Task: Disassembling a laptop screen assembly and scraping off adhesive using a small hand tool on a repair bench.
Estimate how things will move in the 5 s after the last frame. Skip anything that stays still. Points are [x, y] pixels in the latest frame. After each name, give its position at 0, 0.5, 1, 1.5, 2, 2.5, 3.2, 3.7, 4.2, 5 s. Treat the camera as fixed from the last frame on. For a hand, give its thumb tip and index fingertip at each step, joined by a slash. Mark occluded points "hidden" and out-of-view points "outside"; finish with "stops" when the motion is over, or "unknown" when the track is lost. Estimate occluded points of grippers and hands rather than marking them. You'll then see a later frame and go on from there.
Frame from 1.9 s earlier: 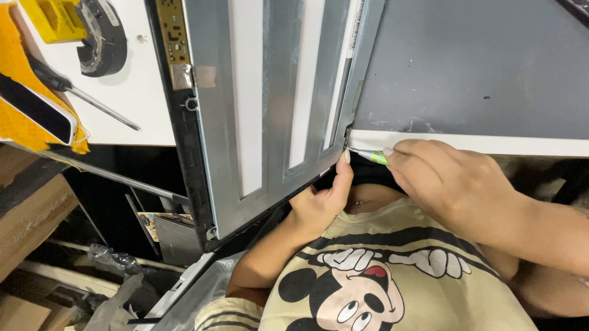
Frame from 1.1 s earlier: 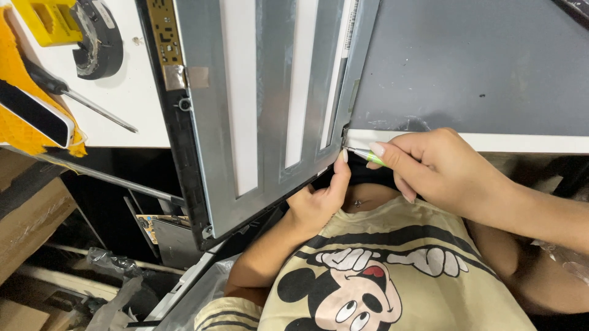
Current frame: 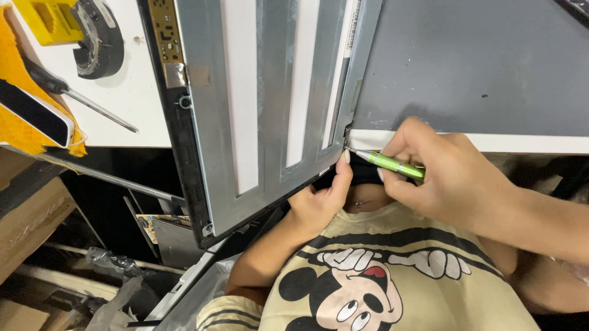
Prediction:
laptop with exposed silver screen panel: [269, 97] [271, 100] [271, 96] [267, 91] [280, 97] [275, 91] [277, 95] [273, 89] [267, 80] [264, 81]
green precision screwdriver: [388, 163] [372, 159] [380, 158] [370, 158] [382, 162] [380, 159] [383, 162] [390, 166] [382, 159] [392, 162]
left hand: [348, 158]/[330, 141] [348, 157]/[332, 144] [349, 160]/[336, 145] [350, 159]/[335, 142] [351, 161]/[337, 143] [353, 160]/[341, 143] [354, 163]/[341, 146] [353, 163]/[339, 144] [351, 161]/[342, 142] [348, 164]/[337, 145]
right hand: [388, 177]/[396, 162] [375, 176]/[386, 151] [371, 170]/[368, 162] [387, 180]/[377, 154] [384, 153]/[392, 191] [406, 179]/[395, 160] [384, 175]/[394, 162] [385, 177]/[398, 173] [393, 169]/[396, 161] [388, 166]/[391, 170]

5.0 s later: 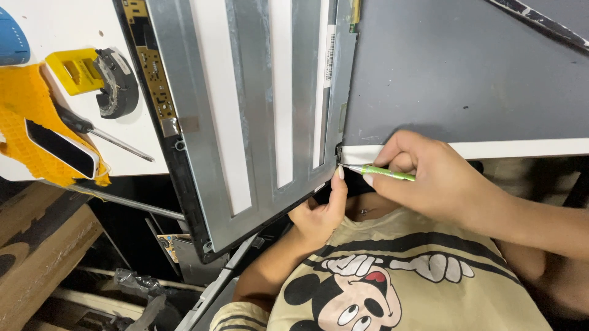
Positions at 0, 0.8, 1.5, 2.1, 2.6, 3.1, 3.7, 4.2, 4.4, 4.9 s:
green precision screwdriver: [377, 171] [368, 175] [366, 173] [380, 175] [367, 173] [367, 174] [364, 173] [365, 172] [383, 177] [380, 174]
left hand: [340, 175]/[328, 159] [341, 176]/[331, 162] [319, 177]/[332, 163] [342, 175]/[328, 157] [342, 173]/[330, 160] [343, 173]/[332, 161] [343, 173]/[335, 162] [344, 173]/[335, 159] [343, 174]/[334, 161] [327, 179]/[324, 164]
right hand: [374, 176]/[378, 179] [365, 179]/[390, 198] [383, 189]/[381, 172] [374, 183]/[379, 169] [376, 181]/[383, 188] [379, 191]/[382, 174] [375, 189]/[375, 175] [396, 188]/[377, 175] [379, 185]/[372, 171] [375, 185]/[371, 166]

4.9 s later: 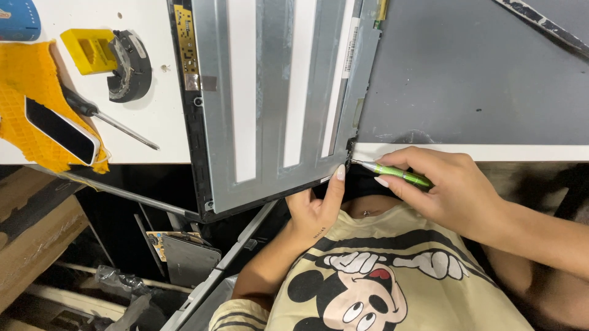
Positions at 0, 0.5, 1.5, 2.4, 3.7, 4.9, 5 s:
laptop with exposed silver screen panel: [273, 94] [282, 100] [282, 99] [298, 91] [298, 42] [282, 30] [285, 29]
green precision screwdriver: [392, 172] [372, 166] [396, 173] [378, 171] [520, 58] outside outside
left hand: [341, 173]/[339, 158] [342, 174]/[338, 159] [346, 173]/[342, 158] [349, 171]/[340, 158] [343, 169]/[335, 157] [344, 166]/[317, 170] [345, 166]/[319, 181]
right hand: [386, 183]/[383, 164] [386, 181]/[385, 170] [387, 180]/[385, 167] [377, 179]/[381, 165] [505, 66]/[514, 30] outside outside

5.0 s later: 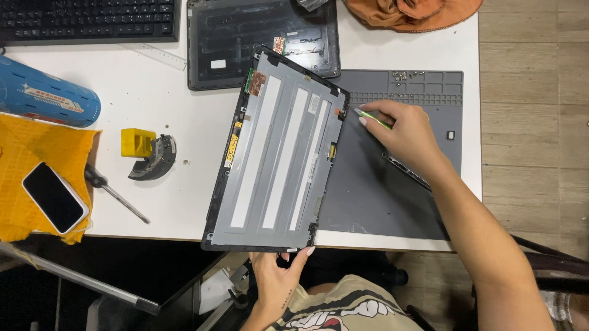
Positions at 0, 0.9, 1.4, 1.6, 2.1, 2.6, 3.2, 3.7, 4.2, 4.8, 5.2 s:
green precision screwdriver: [374, 119] [373, 114] [360, 107] [363, 106] [369, 108] [364, 100] [363, 100] [361, 102] [383, 104] [402, 87] [388, 77]
left hand: [309, 249]/[288, 261] [312, 249]/[303, 236] [313, 251]/[303, 236] [312, 250]/[303, 236] [312, 249]/[304, 235] [312, 250]/[300, 231] [312, 251]/[300, 235] [312, 250]/[303, 235] [311, 250]/[303, 236] [311, 248]/[302, 235] [309, 248]/[298, 233]
right hand: [366, 120]/[361, 113] [366, 118]/[361, 109] [359, 111]/[368, 108] [361, 109]/[373, 109] [366, 113]/[371, 107] [353, 103]/[352, 108] [353, 104]/[350, 110] [353, 105]/[350, 112] [371, 114]/[377, 104] [387, 90]/[392, 89] [377, 81]/[387, 84]

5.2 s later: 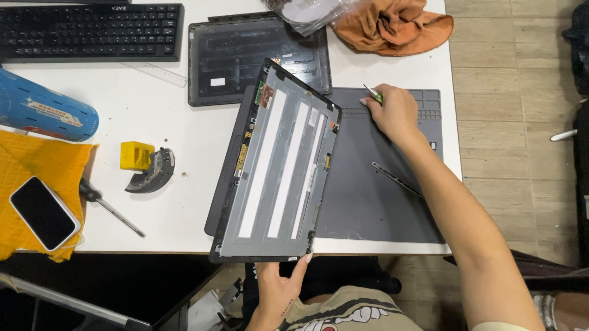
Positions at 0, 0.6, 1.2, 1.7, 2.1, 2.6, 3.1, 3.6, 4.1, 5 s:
laptop with exposed silver screen panel: [276, 167] [272, 166] [273, 171] [272, 176] [282, 191] [298, 200] [301, 199] [300, 189] [314, 189] [318, 185]
green precision screwdriver: [375, 95] [401, 181] [405, 176] [332, 196] [342, 204] [362, 177] [319, 92] [322, 83] [321, 96] [293, 110]
left hand: [307, 255]/[296, 242] [307, 261]/[280, 272] [296, 260]/[281, 272] [217, 220]/[208, 223] [233, 231]/[231, 251] [261, 250]/[247, 275] [268, 262]/[254, 276] [263, 257]/[275, 248] [272, 276]/[284, 271] [270, 300]/[263, 311]
right hand: [364, 98]/[374, 101] [390, 182]/[395, 177] [385, 174]/[385, 176] [313, 198]/[329, 202] [321, 203]/[341, 212] [345, 180]/[355, 177] [315, 96]/[316, 77] [316, 87]/[317, 74] [305, 103]/[321, 98] [281, 109]/[309, 117]

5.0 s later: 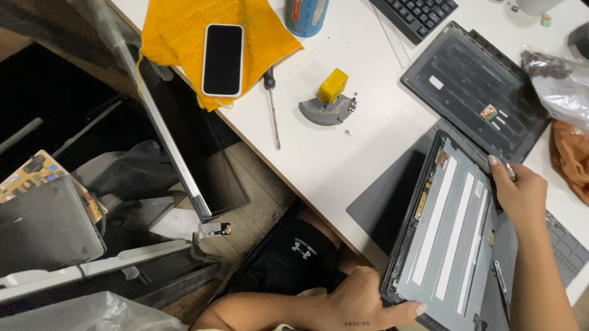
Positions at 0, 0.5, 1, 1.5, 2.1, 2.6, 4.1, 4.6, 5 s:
laptop with exposed silver screen panel: [444, 234] [494, 263] [453, 222] [414, 203] [416, 199] stops
green precision screwdriver: [509, 170] [516, 174] [522, 178] [518, 189] [520, 224] [481, 285] [463, 269] hidden hidden
yellow magnetizer block: [333, 85] [333, 85] [333, 85] [333, 85] [333, 85] [333, 85] [307, 107] [313, 111] [305, 109]
left hand: [419, 308]/[383, 304] outside/[445, 295] [409, 284]/[381, 278] [366, 230]/[362, 232] [347, 218]/[335, 235] [333, 125]/[316, 90] [313, 110]/[304, 84] [304, 126]/[304, 96] [298, 127]/[296, 115]
right hand: [493, 159]/[522, 189] [516, 164]/[506, 182] [500, 164]/[500, 179] [496, 180]/[493, 179] [496, 204]/[497, 200] [459, 268]/[450, 265] [443, 256]/[433, 259] unknown

